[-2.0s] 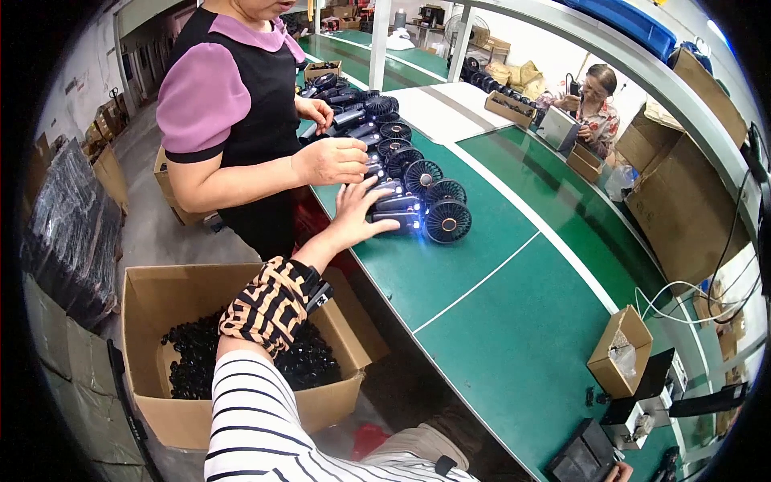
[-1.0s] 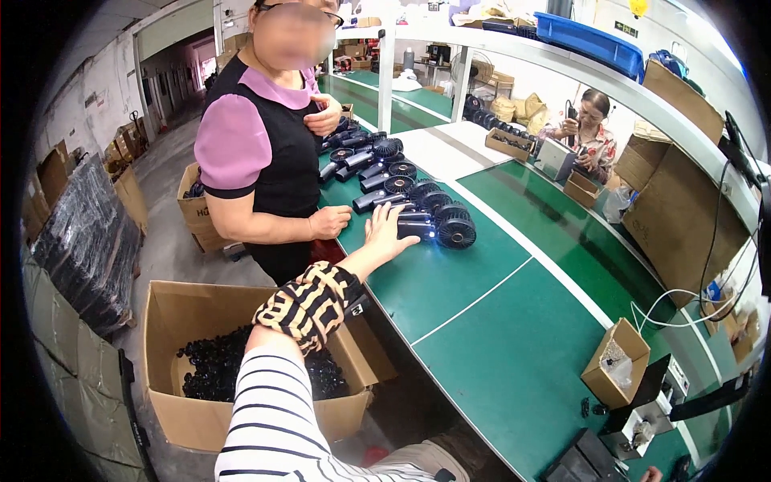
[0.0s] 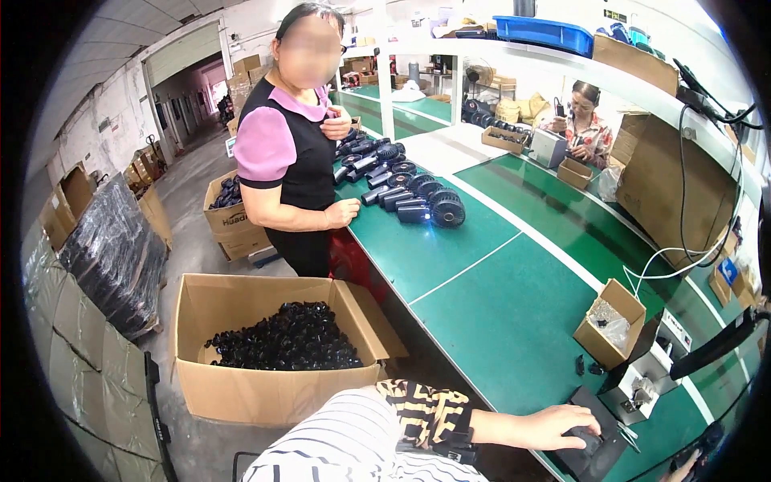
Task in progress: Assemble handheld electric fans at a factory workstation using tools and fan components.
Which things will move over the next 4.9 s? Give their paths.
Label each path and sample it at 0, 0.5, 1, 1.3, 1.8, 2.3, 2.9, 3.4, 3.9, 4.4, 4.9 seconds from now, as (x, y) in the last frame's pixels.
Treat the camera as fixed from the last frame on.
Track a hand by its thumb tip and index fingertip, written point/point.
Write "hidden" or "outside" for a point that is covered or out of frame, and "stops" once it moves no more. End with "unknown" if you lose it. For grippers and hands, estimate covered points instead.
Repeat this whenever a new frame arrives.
black corded electric screwdriver: (716, 343) (716, 343) (706, 335) (723, 358) (704, 371) (690, 367) (682, 401) (677, 407) (668, 428) (692, 367) (680, 414)
navy handheld fan: hidden (643, 434) (604, 445) (603, 458) (603, 451) stops
left hand: (580, 446)/(597, 431) (609, 451)/(631, 421) (580, 449)/(611, 422) (578, 458)/(611, 428) (581, 452)/(602, 428) stops
right hand: (686, 457)/(696, 454) (620, 454)/(619, 444) (724, 336)/(738, 309) (730, 344)/(739, 324) (737, 372)/(727, 321) (719, 365)/(711, 321) (708, 413)/(699, 356) (700, 421)/(692, 368) (683, 453)/(678, 393) (717, 374)/(711, 323) (703, 433)/(700, 367)

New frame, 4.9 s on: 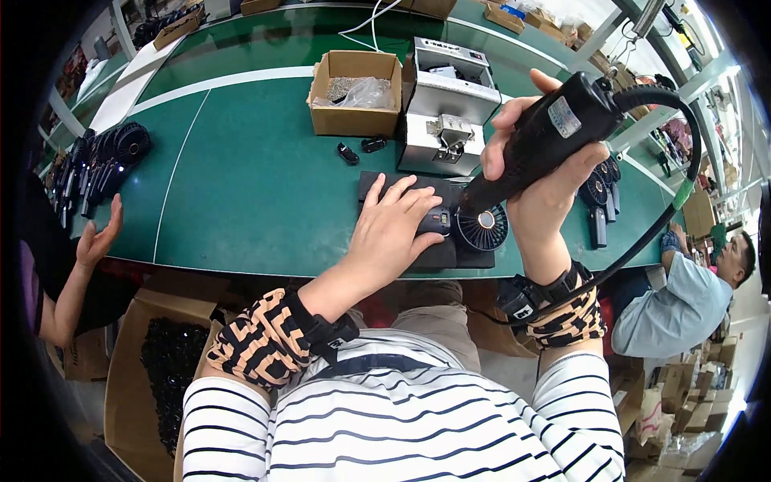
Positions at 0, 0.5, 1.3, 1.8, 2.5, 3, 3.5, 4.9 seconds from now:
black corded electric screwdriver: (543, 142) (535, 173) (538, 172) (538, 182) (539, 178) (536, 175) (538, 171) (513, 31)
navy handheld fan: (463, 223) (461, 226) (457, 223) (455, 221) (457, 222) (459, 222) (459, 223) (437, 181)
right hand: (619, 159)/(524, 70) (607, 198)/(523, 109) (602, 200)/(524, 110) (600, 211)/(507, 117) (586, 185)/(518, 114) (587, 184)/(516, 111) (591, 184)/(517, 106) (560, 167)/(552, 149)

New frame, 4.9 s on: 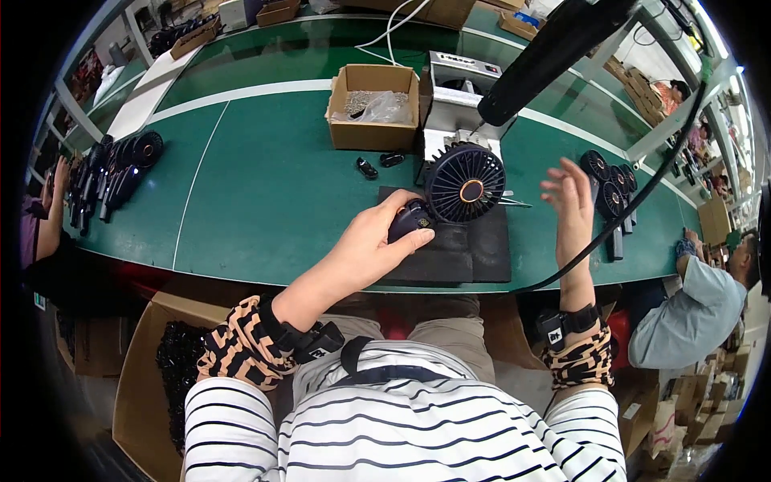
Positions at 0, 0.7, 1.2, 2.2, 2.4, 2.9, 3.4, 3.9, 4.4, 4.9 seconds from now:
black corded electric screwdriver: (552, 54) (552, 54) (552, 54) (552, 54) (552, 54) (541, 48) (517, 83) (535, 111) (515, 88) (539, 140)
navy handheld fan: (447, 196) (181, 147) (145, 171) stops
navy handheld fan: hidden (597, 181) (591, 173) (561, 187) (522, 200) (474, 234) stops
left hand: (429, 235)/(418, 203) (180, 173)/(168, 164) (234, 177)/(232, 149) (528, 240)/(515, 198) (511, 249)/(513, 215) (449, 255)/(452, 211) stops
right hand: (571, 177)/(562, 159) (528, 216)/(522, 210) (579, 179)/(602, 160) (572, 194)/(571, 182) (578, 191)/(571, 163) (549, 17)/(538, 5) (566, 64)/(514, 24) (595, 102)/(528, 50) (560, 73)/(515, 50) (601, 150)/(537, 67)

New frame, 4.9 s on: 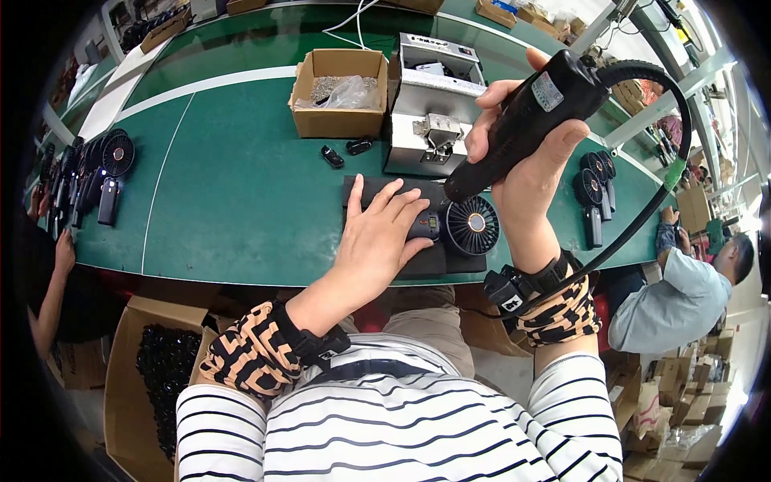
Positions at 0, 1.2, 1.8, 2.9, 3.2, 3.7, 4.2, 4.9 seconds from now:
black corded electric screwdriver: (525, 127) (535, 146) (537, 153) (522, 140) (526, 172) (498, 71) (548, 139) (540, 189)
left hand: (423, 242)/(423, 202) (432, 232)/(418, 224) (431, 235)/(425, 227) (425, 241)/(422, 206) (424, 245)/(423, 209) (425, 243)/(424, 206) stops
right hand: (597, 141)/(524, 50) (624, 176)/(515, 61) (627, 189)/(514, 64) (595, 152)/(513, 73) (589, 198)/(507, 105) (561, 57)/(505, 9) (622, 169)/(535, 58) (603, 227)/(529, 114)

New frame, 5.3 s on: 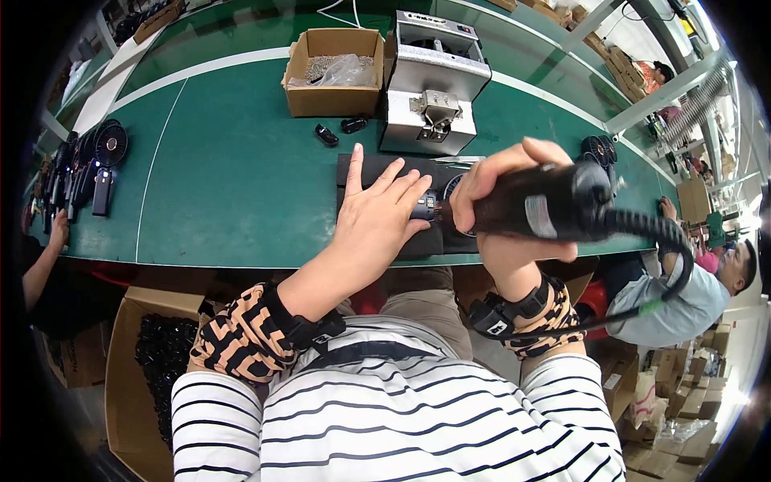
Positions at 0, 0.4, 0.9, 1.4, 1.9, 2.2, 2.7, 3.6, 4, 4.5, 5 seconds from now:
black corded electric screwdriver: (534, 205) (510, 1) stops
navy handheld fan: (448, 205) (413, 166) (367, 155) (413, 209) (406, 217) (388, 197) (226, 122) (116, 160) stops
navy handheld fan: (595, 189) (595, 189) (595, 189) (595, 189) (595, 189) (595, 189) (595, 189) (595, 189) (580, 185) (565, 191) (592, 209)
navy handheld fan: hidden hidden hidden hidden (606, 164) (606, 164) (606, 164) (606, 164) (583, 152) (521, 134) (521, 134)
navy handheld fan: hidden hidden hidden hidden (617, 159) (617, 159) (617, 159) (617, 159) (598, 145) (558, 122) (558, 122)
navy handheld fan: hidden hidden hidden hidden (636, 174) (636, 174) (636, 174) (619, 164) (607, 158) (574, 134) (574, 134)
left hand: (420, 224)/(424, 182) (394, 206)/(381, 172) (367, 187)/(370, 185) (391, 241)/(381, 200) (393, 258)/(383, 254) (341, 191)/(375, 213) (232, 156)/(224, 149) (315, 245)/(322, 225) (390, 257)/(400, 243) (405, 250)/(415, 234) (481, 216)/(479, 166)
right hand: (584, 264)/(510, 122) (589, 120)/(571, 79) (492, 176)/(488, 163) (468, 220)/(452, 161) (438, 154)/(412, 174) (441, 151)/(410, 176) (471, 172)/(460, 150) (603, 174)/(611, 176) (581, 170)/(594, 168) (517, 192)/(534, 152) (583, 145)/(539, 105)

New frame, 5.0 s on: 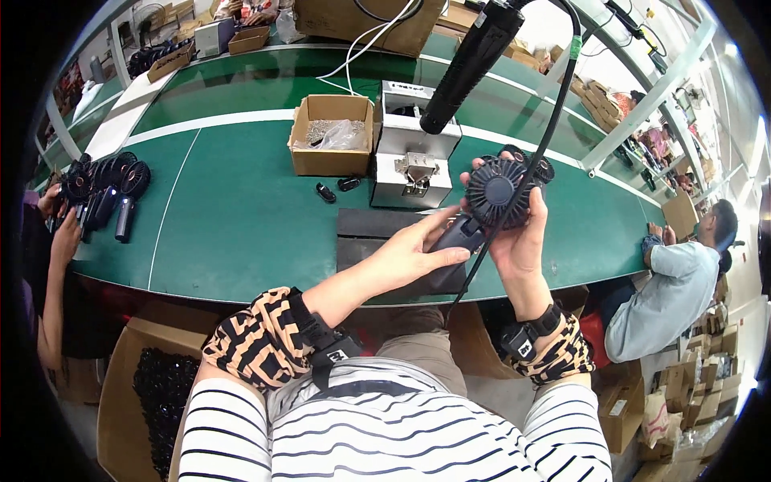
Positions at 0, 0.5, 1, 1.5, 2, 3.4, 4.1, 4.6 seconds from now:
black corded electric screwdriver: (472, 66) (482, 63) (486, 100) (485, 108) (470, 105) (483, 194) (463, 116) (491, 191)
navy handheld fan: (485, 208) (434, 255) (434, 242) (437, 243) (428, 245) stops
left hand: (460, 255)/(458, 213) (404, 275)/(412, 235) (413, 271)/(409, 228) (410, 271)/(408, 231) stops
right hand: (542, 183)/(505, 155) (474, 47)/(488, 29) (514, 75)/(487, 52) (518, 94)/(484, 61) (517, 89)/(466, 52) (539, 211)/(461, 144) (514, 107)/(464, 66) (549, 207)/(478, 129)

